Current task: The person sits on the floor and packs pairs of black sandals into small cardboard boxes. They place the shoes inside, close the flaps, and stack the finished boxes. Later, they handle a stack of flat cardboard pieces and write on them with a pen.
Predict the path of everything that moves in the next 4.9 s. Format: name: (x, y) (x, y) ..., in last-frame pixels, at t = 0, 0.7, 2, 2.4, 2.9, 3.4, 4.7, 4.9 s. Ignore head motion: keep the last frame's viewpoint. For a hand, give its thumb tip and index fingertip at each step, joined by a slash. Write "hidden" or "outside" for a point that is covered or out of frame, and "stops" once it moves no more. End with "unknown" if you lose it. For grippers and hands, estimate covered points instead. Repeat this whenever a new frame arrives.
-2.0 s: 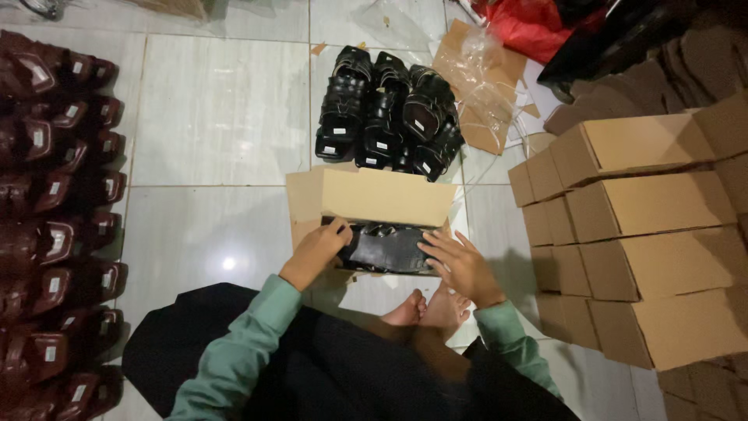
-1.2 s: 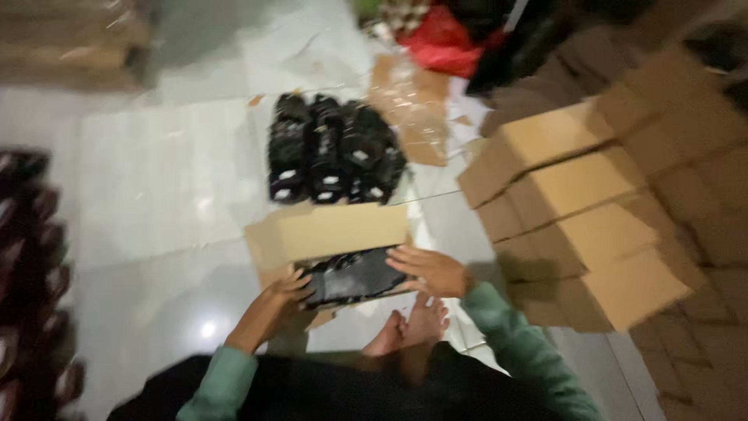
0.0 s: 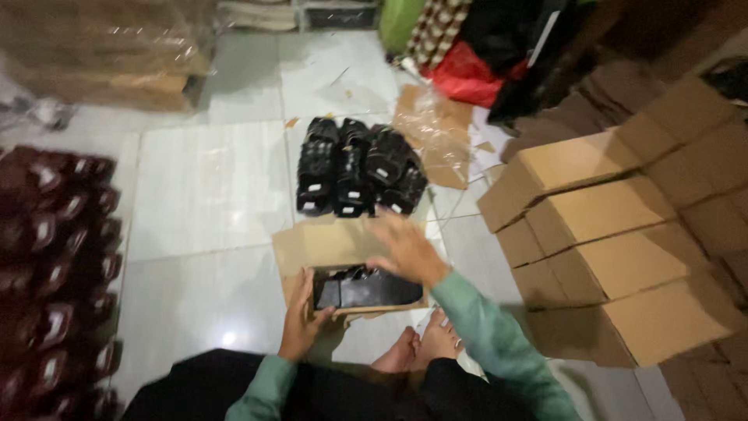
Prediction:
small cardboard shoe box: (365, 275) (356, 284) (384, 277) (476, 211) (594, 146) stops
small cardboard shoe box: hidden hidden hidden (429, 226) (429, 226) (366, 235) (305, 269) (319, 273)
left hand: (332, 308)/(310, 270) (327, 309)/(308, 278) (363, 314)/(365, 257) (421, 298)/(412, 245) (315, 327)/(335, 305) (334, 334)/(353, 316) (324, 317)/(330, 290) (327, 305)/(338, 293)
right hand: (373, 264)/(369, 224) (380, 307)/(351, 289) (389, 335)/(397, 317) (472, 238)/(469, 230) (546, 185)/(561, 171) (425, 319)/(442, 296) (371, 288)/(381, 273) (405, 278)/(401, 276)

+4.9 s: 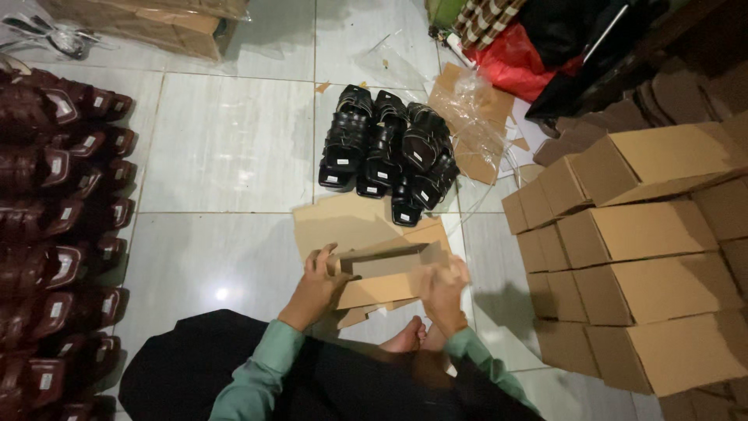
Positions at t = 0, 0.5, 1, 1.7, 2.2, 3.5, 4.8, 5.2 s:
small cardboard shoe box: (383, 274) (383, 269) (384, 268) (359, 247) (351, 251) (351, 251) (351, 251) (338, 245)
black strappy sandal: (344, 147) (344, 147) (344, 147) (344, 147) (346, 146) (352, 289) (358, 254) hidden
black strappy sandal: hidden hidden hidden hidden hidden (436, 286) (382, 279) (355, 258)
left hand: (343, 286)/(356, 274) (343, 278)/(345, 260) (353, 279)/(341, 262) (290, 205)/(305, 212) (343, 159)/(340, 156) (319, 285)/(327, 267) (336, 278)/(350, 260) (313, 287)/(317, 265)
right hand: (427, 269)/(423, 267) (420, 277)/(410, 272) (410, 269)/(423, 244) (402, 291)/(400, 282) (403, 298)/(403, 289) (473, 270)/(459, 271) (445, 280)/(432, 266) (401, 263)/(389, 247)

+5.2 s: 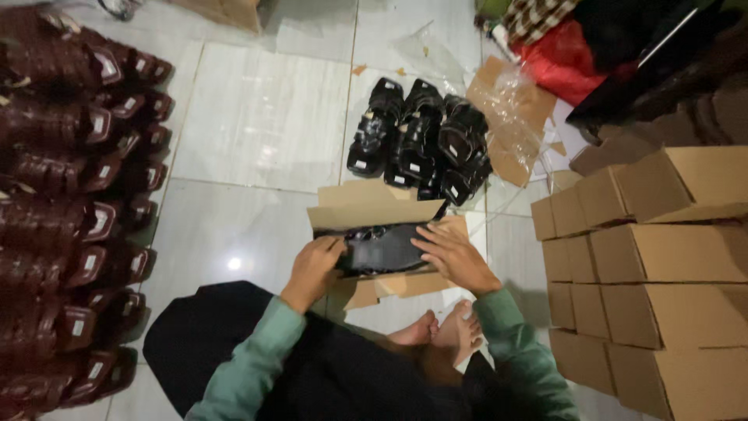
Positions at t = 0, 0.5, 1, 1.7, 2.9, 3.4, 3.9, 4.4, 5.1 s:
small cardboard shoe box: (378, 236) (378, 242) (386, 237) (385, 243) (388, 246) (389, 246) (428, 253) outside (734, 250)
left hand: (336, 273)/(342, 252) (325, 278)/(331, 256) (328, 266)/(326, 235) (344, 268)/(333, 228) (359, 275)/(364, 263) (353, 275)/(366, 261) (412, 287)/(408, 233) (396, 295)/(416, 269) (369, 306)/(389, 297)
right hand: (426, 260)/(416, 242) (424, 261)/(417, 244) (441, 271)/(437, 241) (422, 265)/(427, 239) (413, 275)/(384, 254) (417, 277)/(400, 261) (412, 314)/(431, 285) outside outside

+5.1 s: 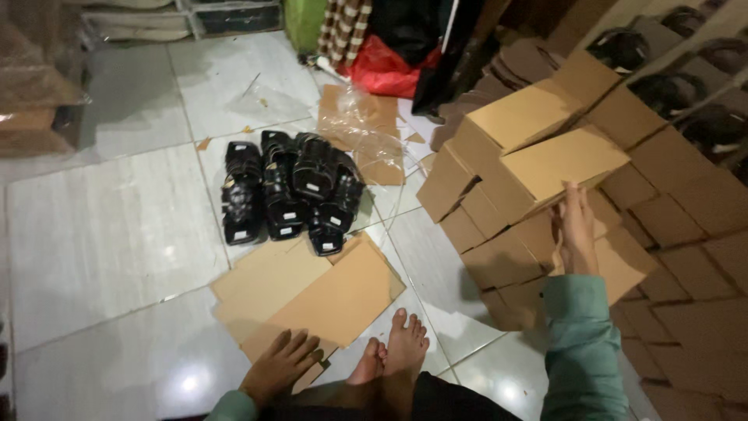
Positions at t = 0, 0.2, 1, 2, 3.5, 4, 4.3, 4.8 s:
small cardboard shoe box: (555, 170) (528, 185) stops
small cardboard shoe box: (325, 302) (330, 300) (276, 328) (266, 327) (221, 306) (158, 345) stops
black strappy sandal: (242, 207) (242, 207) (242, 207) (242, 207) (241, 208) (186, 185) (351, 269) (384, 283)
black strappy sandal: hidden hidden hidden hidden hidden (143, 88) (273, 237) (283, 308)
left hand: (302, 370)/(318, 349) (300, 383)/(311, 360) (253, 343)/(253, 315) (265, 338)/(246, 323) (238, 226)/(237, 228) (198, 238)/(189, 221) (304, 352)/(304, 318) (230, 326)/(235, 308)
right hand: (574, 181)/(577, 181) (564, 198)/(580, 183) (311, 304)/(311, 291) (346, 281)/(337, 279) (353, 323)/(350, 306) (354, 302)/(356, 278) (384, 282)/(353, 273) (418, 261)/(415, 273)

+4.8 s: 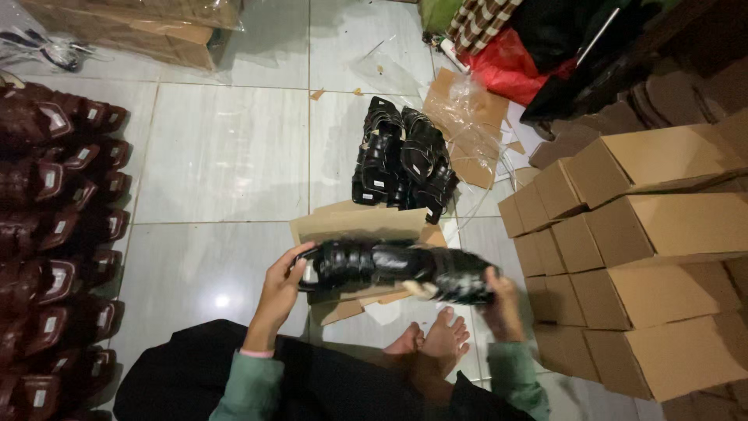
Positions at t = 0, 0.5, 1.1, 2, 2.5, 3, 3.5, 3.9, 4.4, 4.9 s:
small cardboard shoe box: (362, 240) (362, 240) (357, 241) (353, 245) (353, 253) (354, 258) (345, 264) (353, 262) (355, 258) (381, 263)
black strappy sandal: (450, 276) (448, 287) (363, 262) (356, 264) (358, 266) (351, 266) (334, 268) hidden hidden hidden
left hand: (306, 263)/(314, 248) (332, 270)/(335, 249) (316, 279)/(321, 255) (302, 286)/(310, 269) (313, 285)/(313, 273) (318, 286)/(315, 262) (319, 286)/(290, 244) (328, 297)/(337, 282) (325, 292)/(338, 278) (354, 296)/(349, 246)
right hand: (491, 267)/(483, 277) (488, 285)/(477, 280) (408, 276)/(401, 252) (418, 283)/(410, 254) (402, 282)/(398, 248) (379, 274)/(381, 243) (342, 262)/(324, 234) (384, 290)/(363, 270) (397, 290)/(366, 276) (374, 336)/(387, 315)

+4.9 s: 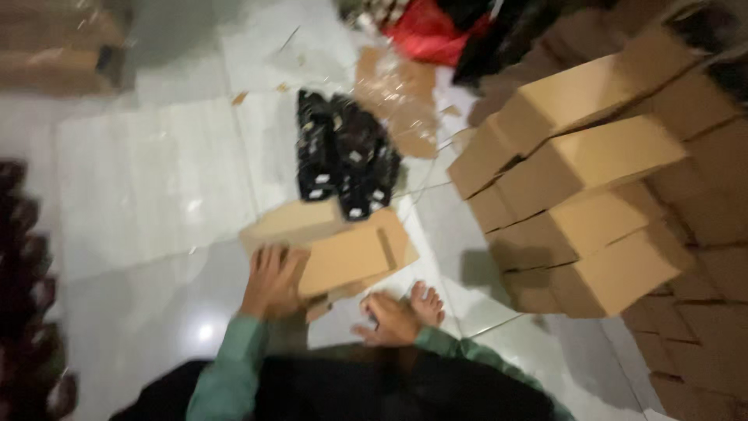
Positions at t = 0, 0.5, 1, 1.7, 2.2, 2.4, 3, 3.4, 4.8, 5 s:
small cardboard shoe box: (333, 262) (579, 246) (636, 202) (615, 216) stops
small cardboard shoe box: hidden (384, 264) (384, 264) (346, 280) (318, 279) (321, 278) (324, 271) (325, 270) (302, 278) (302, 278)
pair of black sandals: (356, 137) (356, 137) (356, 137) (356, 137) (356, 137) (356, 137) (356, 137) (356, 137) (352, 128) (369, 94)
left hand: (320, 298)/(303, 250) (422, 302)/(419, 254) (322, 349)/(327, 305) (310, 362)/(307, 331) (290, 296)/(287, 273) (299, 291)/(303, 278) (298, 282)/(281, 266) (302, 275)/(288, 271) (202, 319)/(216, 309) (204, 302)/(216, 291)
right hand: (351, 330)/(361, 305) (564, 285)/(567, 272) (663, 225)/(651, 222) (398, 326)/(395, 310) (340, 266)/(347, 243) (361, 257)/(363, 244) (366, 256)/(363, 253) (358, 256)/(367, 226) (360, 154)/(358, 143) (387, 180)/(391, 153)

